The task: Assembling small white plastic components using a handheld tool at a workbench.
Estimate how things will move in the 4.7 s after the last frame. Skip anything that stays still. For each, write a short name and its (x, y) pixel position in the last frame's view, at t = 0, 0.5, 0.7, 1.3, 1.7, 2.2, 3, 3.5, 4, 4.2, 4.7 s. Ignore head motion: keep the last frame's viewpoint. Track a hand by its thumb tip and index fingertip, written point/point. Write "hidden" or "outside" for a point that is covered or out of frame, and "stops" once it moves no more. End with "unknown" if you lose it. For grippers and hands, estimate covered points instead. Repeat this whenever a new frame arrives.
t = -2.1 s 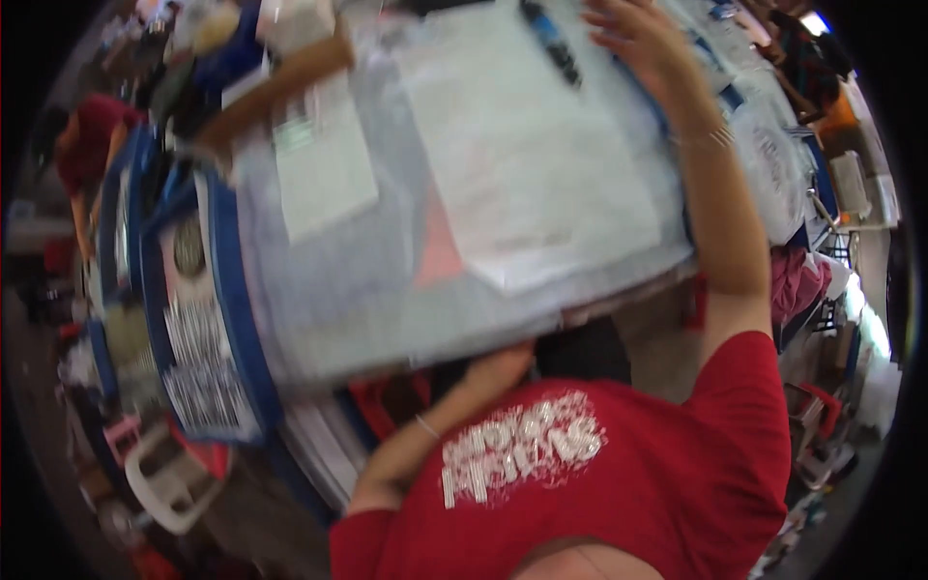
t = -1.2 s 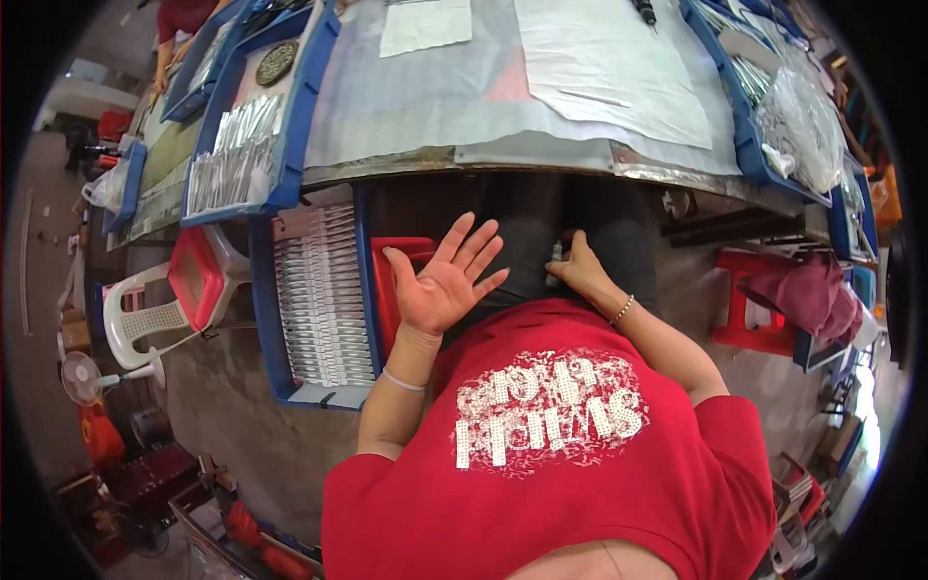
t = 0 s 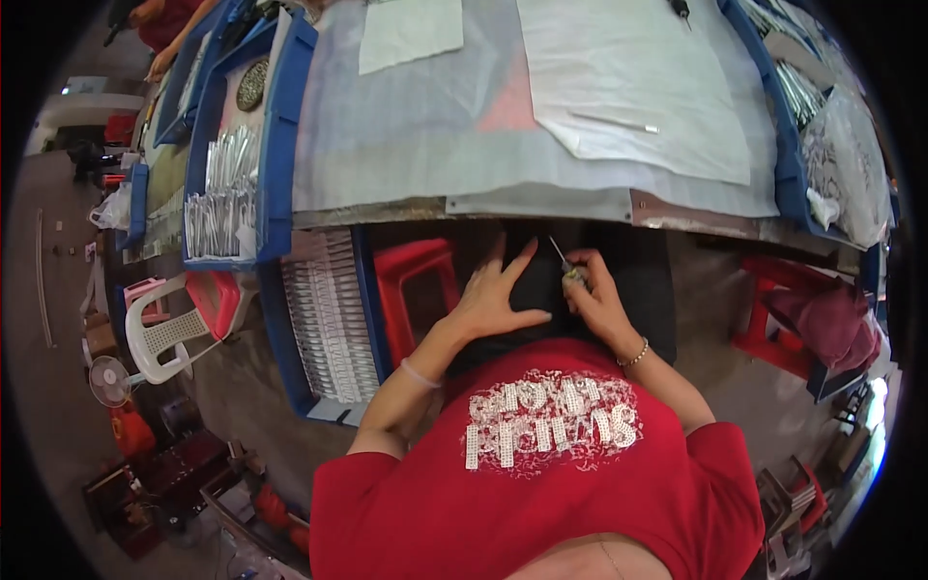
small manual screwdriver: (570, 270) (559, 296) (560, 292) (548, 287) (548, 290) (566, 273) (605, 291) (575, 318) (589, 285) (578, 280) (578, 309)
metal drawing compass with white head: hidden hidden hidden outside outside (514, 254) (571, 281) (544, 304) (542, 335) (534, 318) (526, 298)
left hand: (540, 313)/(527, 237) (364, 263)/(464, 216) (406, 215)/(438, 207) (393, 7)/outside (385, 2)/outside (514, 278)/(518, 269) (544, 312)/(554, 254) (544, 315)/(562, 309) (541, 345)/(552, 346) (540, 328)/(540, 306) (536, 296)/(550, 308)
right hand: (566, 282)/(568, 263) (552, 308)/(557, 288) (551, 302)/(554, 283) (538, 299)/(538, 285) (536, 303)/(535, 288) (535, 292)/(543, 264) (576, 303)/(587, 273) (549, 326)/(563, 296) (569, 294)/(565, 279) (563, 277)/(557, 269) (588, 338)/(579, 308)

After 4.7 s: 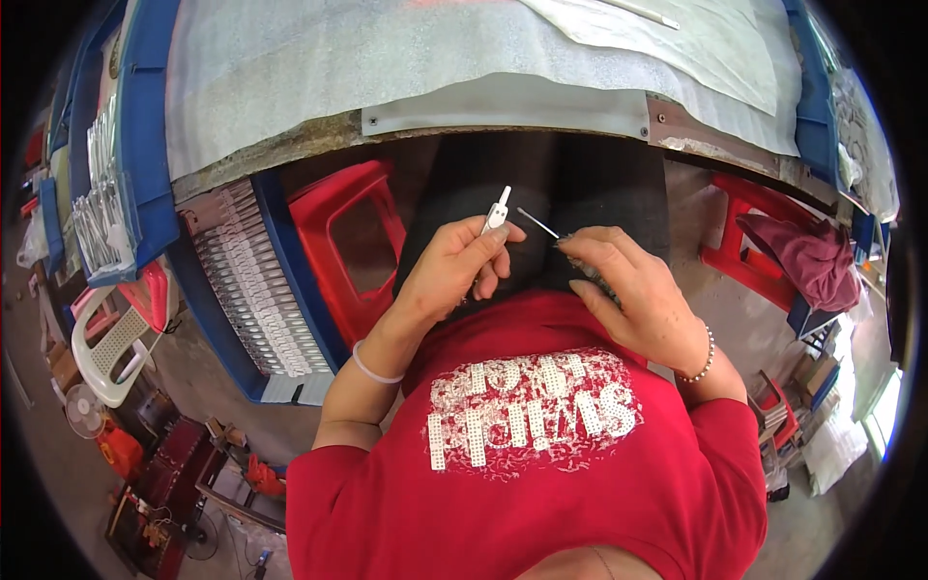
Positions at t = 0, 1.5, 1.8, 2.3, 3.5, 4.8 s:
small manual screwdriver: (568, 249) hidden hidden (546, 220) (520, 212) (533, 214)
metal drawing compass with white head: (489, 231) (497, 218) (502, 217) (499, 209) stops
left hand: (503, 228)/(521, 241) (507, 226)/(499, 229) (511, 221)/(500, 226) (504, 215)/(502, 218) (503, 220)/(504, 226) (502, 217)/(502, 229)
right hand: (583, 287)/(572, 250) (561, 258)/(530, 219) (556, 251)/(528, 209) (540, 238)/(525, 211) (546, 258)/(529, 223) (570, 262)/(547, 216)

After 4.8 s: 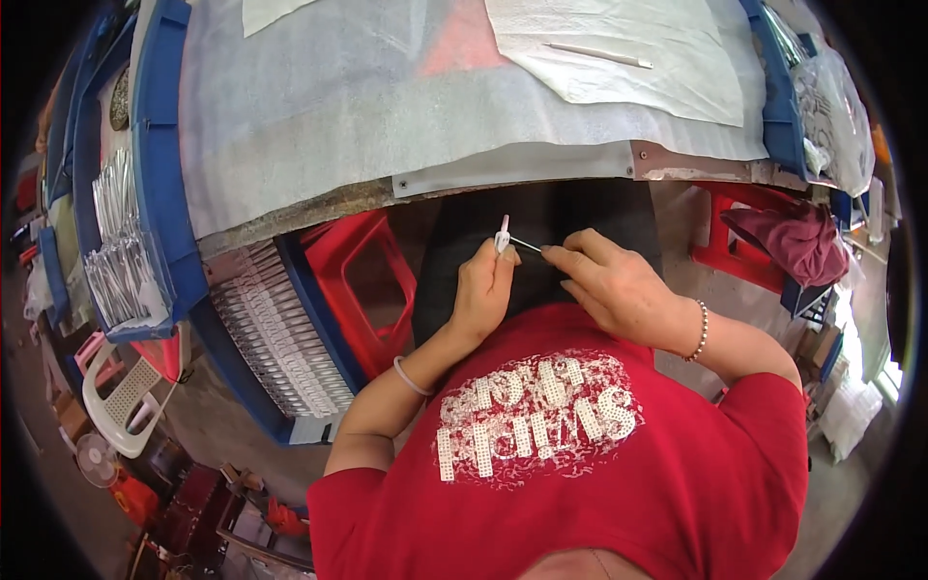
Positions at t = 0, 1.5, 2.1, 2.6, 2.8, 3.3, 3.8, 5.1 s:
small manual screwdriver: (538, 249) (539, 258) (543, 254) (518, 245) (546, 246) (512, 240) (543, 248) hidden
metal drawing compass with white head: (500, 246) (501, 244) (496, 247) (501, 247) (498, 246) (498, 245) (491, 255) (522, 267)
left hand: (508, 252)/(509, 262) (509, 251)/(508, 257) (507, 252)/(511, 264) (509, 248)/(509, 255) (506, 250)/(506, 257) (505, 249)/(505, 254) (502, 261)/(515, 267) (516, 277)/(519, 268)
right hand: (574, 287)/(551, 250) (555, 286)/(539, 255) (556, 270)/(539, 242) (557, 273)/(534, 250) (551, 262)/(527, 239) (545, 260)/(523, 242) (561, 271)/(547, 247) (507, 304)/(517, 318)

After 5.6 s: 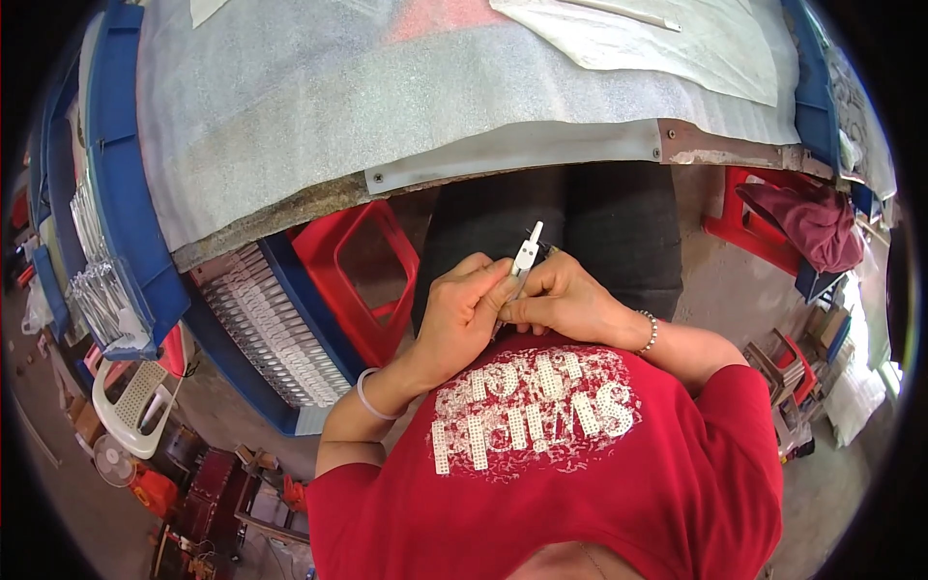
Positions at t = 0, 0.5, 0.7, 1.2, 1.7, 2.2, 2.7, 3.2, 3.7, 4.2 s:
small manual screwdriver: (529, 233) (536, 239) (546, 248) (570, 272) (553, 259) (556, 257) (553, 252) (554, 250) (556, 248) (538, 246)
metal drawing compass with white head: (518, 273) (506, 284) (491, 271) (504, 258) (504, 250) (510, 248) (511, 240) (510, 236) (502, 233) (500, 236)
left hand: (512, 284)/(516, 270) (500, 273)/(534, 257) (482, 274)/(510, 266) (511, 262)/(526, 274) (516, 256)/(531, 267) (520, 254)/(524, 260) (519, 247)/(514, 251) (515, 244)/(511, 246) (512, 241)/(514, 246) (511, 247)/(519, 256)
right hand: (505, 311)/(514, 324) (506, 305)/(510, 321) (548, 263)/(553, 264) (586, 299)/(574, 249) (582, 295)/(564, 258) (578, 277)/(564, 250) (572, 274)/(545, 252) (569, 275)/(531, 240) (562, 272)/(541, 235) (569, 281)/(549, 250)

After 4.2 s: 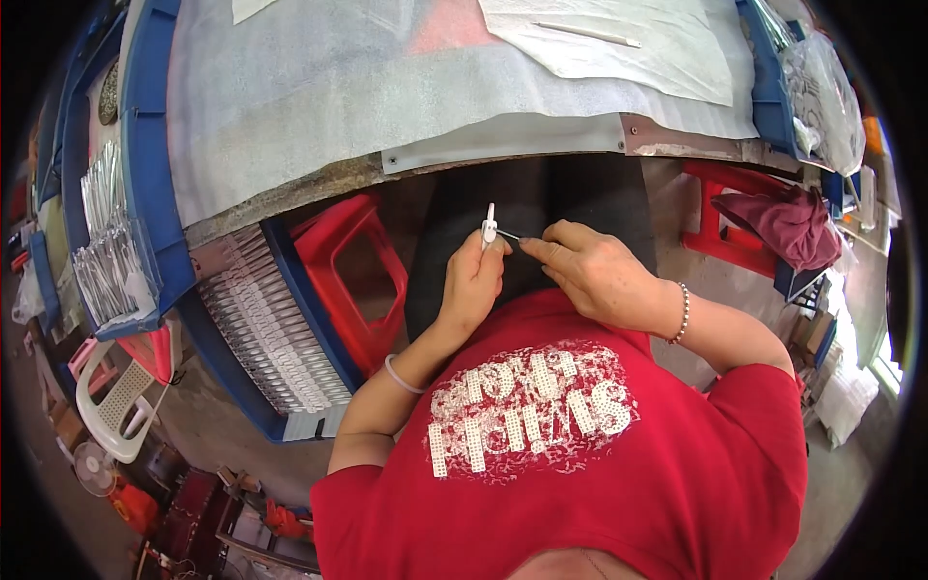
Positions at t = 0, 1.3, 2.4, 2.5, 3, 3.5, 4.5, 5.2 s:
small manual screwdriver: (522, 241) hidden (569, 254) (565, 261) stops
metal drawing compass with white head: (487, 236) (490, 233) (471, 245) (470, 248) (516, 261) (536, 273) (514, 268) (511, 277)
crumpled white tissue: (806, 138) (806, 138) (806, 138) (806, 138) (793, 125) (541, 249) (535, 222) (514, 264)
left hand: (498, 246)/(505, 255) (496, 238)/(496, 242) (464, 233)/(489, 212) (466, 243)/(488, 219) (520, 262)/(536, 249) (548, 272)/(546, 272) (509, 282)/(507, 262) (505, 273)/(503, 255)
right hand: (552, 268)/(532, 241) (540, 255)/(516, 228) (606, 258)/(597, 238) (656, 235)/(656, 213) (797, 137)/(796, 123) (568, 249)/(566, 237) (548, 243)/(545, 228) (547, 253)/(542, 233)

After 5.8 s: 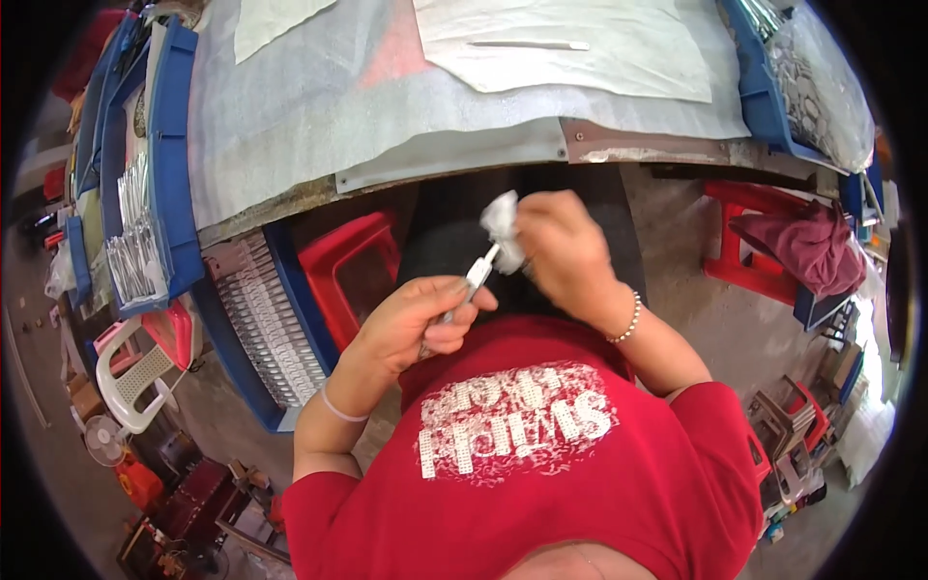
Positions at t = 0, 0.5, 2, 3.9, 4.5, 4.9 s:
small manual screwdriver: (532, 272) (532, 272) (532, 272) (532, 272) (532, 272) (531, 235)
metal drawing compass with white head: (461, 294) (468, 273) (409, 273) (234, 259) hidden hidden
left hand: (463, 287)/(485, 307) (464, 291)/(465, 278) (365, 247)/(432, 250) (326, 310)/(318, 296) (399, 304)/(380, 277) (485, 238)/(436, 199)
right hand: (520, 260)/(513, 245) (517, 251)/(506, 235) (795, 117)/(780, 86) (235, 254)/(230, 256) (421, 239)/(406, 220) (533, 240)/(528, 226)

